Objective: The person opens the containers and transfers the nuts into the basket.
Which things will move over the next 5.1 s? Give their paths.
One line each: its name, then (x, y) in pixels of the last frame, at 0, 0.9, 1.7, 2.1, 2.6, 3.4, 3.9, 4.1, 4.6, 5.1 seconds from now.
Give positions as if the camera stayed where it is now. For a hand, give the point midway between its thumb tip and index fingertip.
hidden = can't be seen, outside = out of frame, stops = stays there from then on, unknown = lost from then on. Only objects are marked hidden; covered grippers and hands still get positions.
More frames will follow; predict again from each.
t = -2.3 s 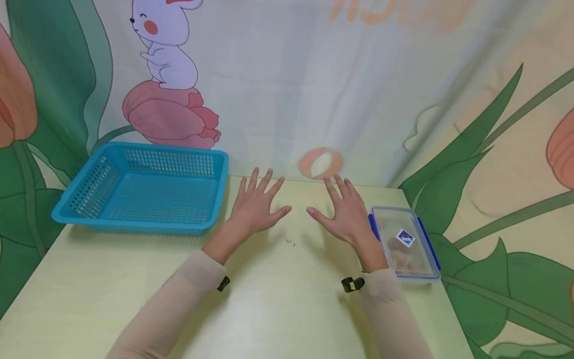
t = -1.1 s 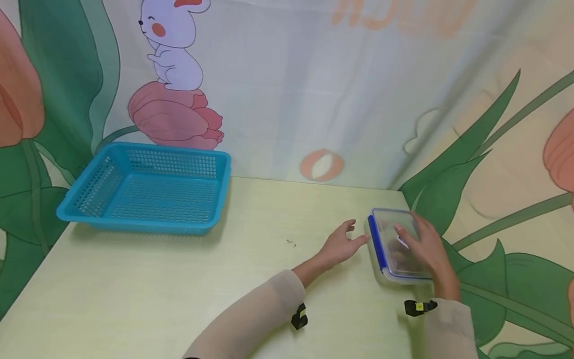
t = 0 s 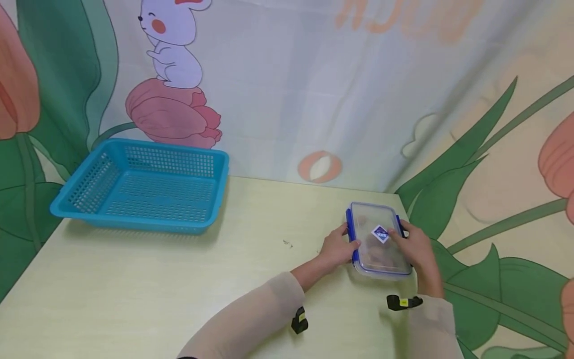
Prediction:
clear plastic container: (378, 245) (301, 222) (285, 222) (284, 221) (285, 221) (289, 223) (289, 223) (289, 224) (289, 223) (281, 220)
clear lid with blue rim: (380, 237) (302, 213) (286, 213) (286, 213) (286, 213) (291, 215) (291, 215) (291, 216) (291, 215) (283, 212)
left hand: (349, 227) (277, 204) (261, 204) (263, 201) (264, 202) (268, 203) (263, 205) (264, 201) (268, 208) (262, 203)
right hand: (387, 221) (316, 201) (305, 201) (304, 205) (305, 205) (303, 212) (304, 212) (307, 211) (309, 213) (303, 210)

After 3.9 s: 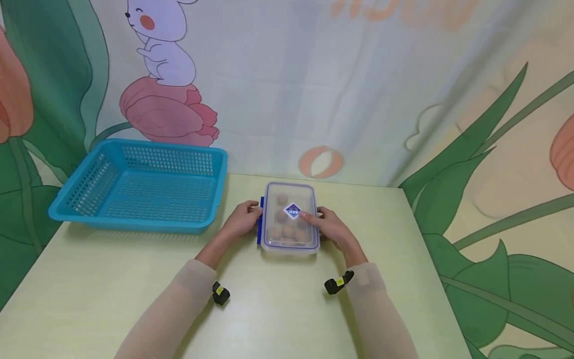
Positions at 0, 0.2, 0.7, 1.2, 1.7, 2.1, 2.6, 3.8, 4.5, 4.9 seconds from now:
clear lid with blue rim: (291, 213) (291, 214) (291, 214) (282, 210) (285, 207) (293, 199) (316, 176) (352, 204) (364, 231) (360, 238)
left hand: (263, 202) (263, 199) (268, 205) (261, 201) (263, 197) (271, 189) (288, 166) (324, 200) (337, 224) (331, 233)
right hand: (305, 209) (308, 208) (310, 210) (303, 207) (307, 204) (316, 197) (341, 181) (372, 202) (380, 228) (378, 232)

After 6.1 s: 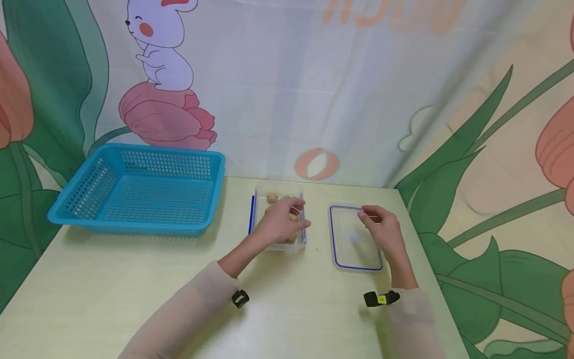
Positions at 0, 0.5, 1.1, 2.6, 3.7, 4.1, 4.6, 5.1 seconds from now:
small walnut: (272, 197) (272, 197) (272, 198) (271, 203) (245, 185) (204, 180) (200, 190) (203, 192)
left hand: (306, 211) (280, 190) (277, 190) (275, 197) (253, 185) (214, 179) (209, 187) (213, 190)
right hand: (354, 208) (309, 200) (298, 206) stops

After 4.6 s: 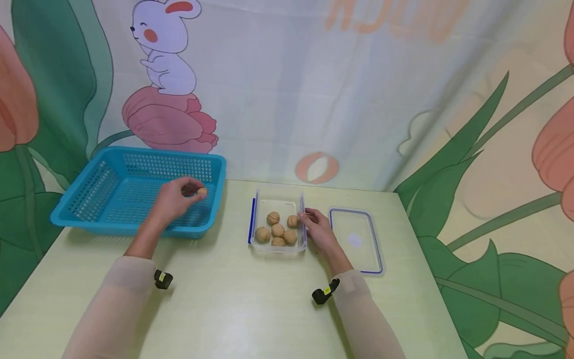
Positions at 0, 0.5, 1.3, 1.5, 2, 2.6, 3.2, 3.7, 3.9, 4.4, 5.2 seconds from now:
small walnut: (202, 192) (205, 194) (206, 195) (200, 207) stops
left hand: (210, 189) (214, 192) (215, 193) (215, 192) (214, 190) (225, 179) (275, 198) (279, 206) (278, 207) (278, 211) (278, 213)

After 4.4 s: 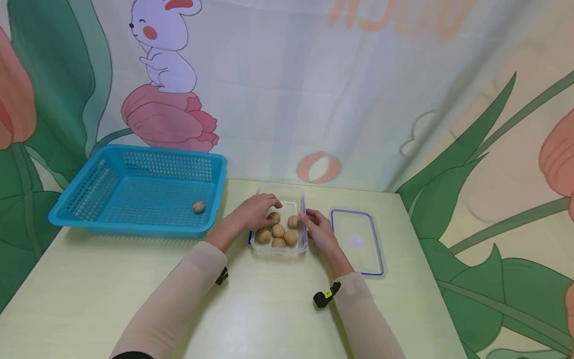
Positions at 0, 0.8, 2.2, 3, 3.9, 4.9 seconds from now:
walnut: (274, 217) (274, 217) (276, 216) (273, 202) (221, 187) (206, 194)
left hand: (279, 211) (279, 213) (280, 213) (277, 201) (226, 187) (212, 193)

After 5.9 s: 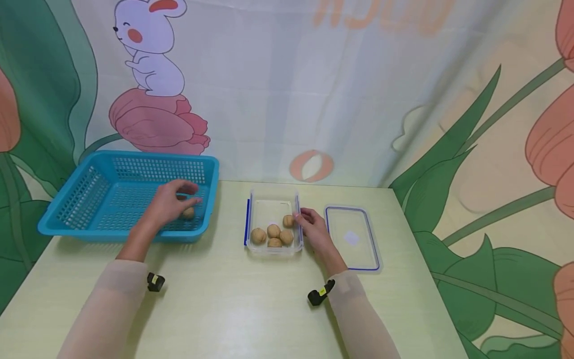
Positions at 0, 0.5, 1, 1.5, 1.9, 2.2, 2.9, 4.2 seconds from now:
walnut: (289, 220) (289, 220) (289, 220) (289, 220) (289, 220) (288, 221) (287, 221) (263, 201)
left hand: (207, 193) (232, 191) (272, 200) (285, 206) (289, 210) (291, 212) (290, 215) (268, 202)

